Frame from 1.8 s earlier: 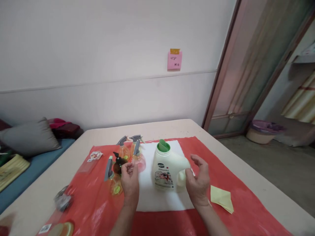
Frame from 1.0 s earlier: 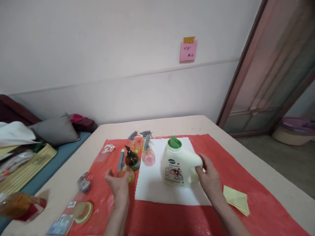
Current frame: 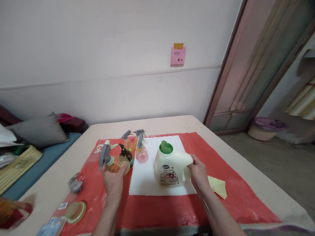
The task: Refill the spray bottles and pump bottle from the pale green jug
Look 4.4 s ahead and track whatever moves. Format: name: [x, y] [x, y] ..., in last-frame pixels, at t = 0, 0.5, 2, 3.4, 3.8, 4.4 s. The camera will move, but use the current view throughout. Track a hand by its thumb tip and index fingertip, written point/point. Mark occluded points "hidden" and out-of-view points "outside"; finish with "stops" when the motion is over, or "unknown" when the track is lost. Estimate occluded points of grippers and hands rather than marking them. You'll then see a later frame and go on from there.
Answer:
pale green detergent jug: [171, 165] [188, 154] [190, 151] [189, 151] [192, 153] [197, 158]
yellow spray bottle: [119, 165] [146, 173] [165, 207] [141, 168] [155, 167] [154, 170]
grey spray head with yellow trigger: [105, 155] [139, 157] [179, 156] [158, 165] stops
left hand: [126, 163]/[113, 161] [152, 175]/[144, 164] [162, 192]/[178, 198] [148, 169]/[139, 161] [161, 169]/[152, 160] [160, 177]/[153, 163]
right hand: [185, 161]/[183, 155] [203, 155]/[203, 152] [179, 160]/[172, 163] [199, 158]/[197, 154] unknown

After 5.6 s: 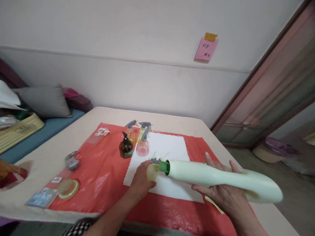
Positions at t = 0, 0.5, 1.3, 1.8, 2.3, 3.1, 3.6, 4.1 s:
pale green detergent jug: [219, 178] [223, 180] [224, 181] [226, 182] stops

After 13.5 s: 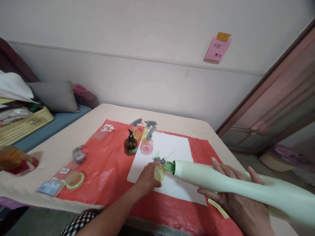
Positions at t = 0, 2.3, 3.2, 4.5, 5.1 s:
pale green detergent jug: [238, 187] [209, 157] stops
yellow spray bottle: hidden [150, 161] [160, 173] [157, 173] [160, 191]
grey spray head with yellow trigger: [159, 160] [204, 156] [175, 162] [172, 154] [169, 159]
right hand: [201, 184]/[214, 160] [192, 152]/[192, 150] [171, 171]/[170, 164] [162, 162]/[164, 160] [183, 183]/[166, 165]

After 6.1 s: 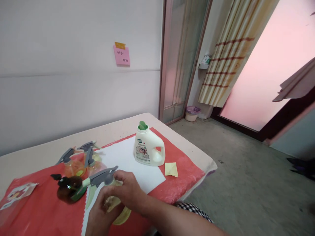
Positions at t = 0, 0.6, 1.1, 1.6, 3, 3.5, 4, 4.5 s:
yellow spray bottle: [117, 205] [174, 163] [160, 135] [154, 130] [152, 131] [152, 131] hidden hidden
grey spray head with yellow trigger: [102, 177] [169, 127] [162, 123] [153, 122] stops
pink spray bottle: [95, 170] [95, 170] [95, 170] [95, 170] [108, 171] [119, 176] [125, 222] [79, 190]
grey spray head with pale green collar: [89, 158] [89, 158] [89, 158] [89, 158] [113, 157] [115, 158] [127, 144] [120, 153]
left hand: [122, 197]/[113, 187] [109, 191]/[108, 181] unknown
right hand: [104, 192]/[109, 189] [166, 143]/[163, 137] [158, 124]/[160, 124] [154, 127]/[156, 126] [112, 174]/[111, 160] [110, 168]/[111, 164] [129, 148]/[125, 151] [119, 156]/[117, 152]

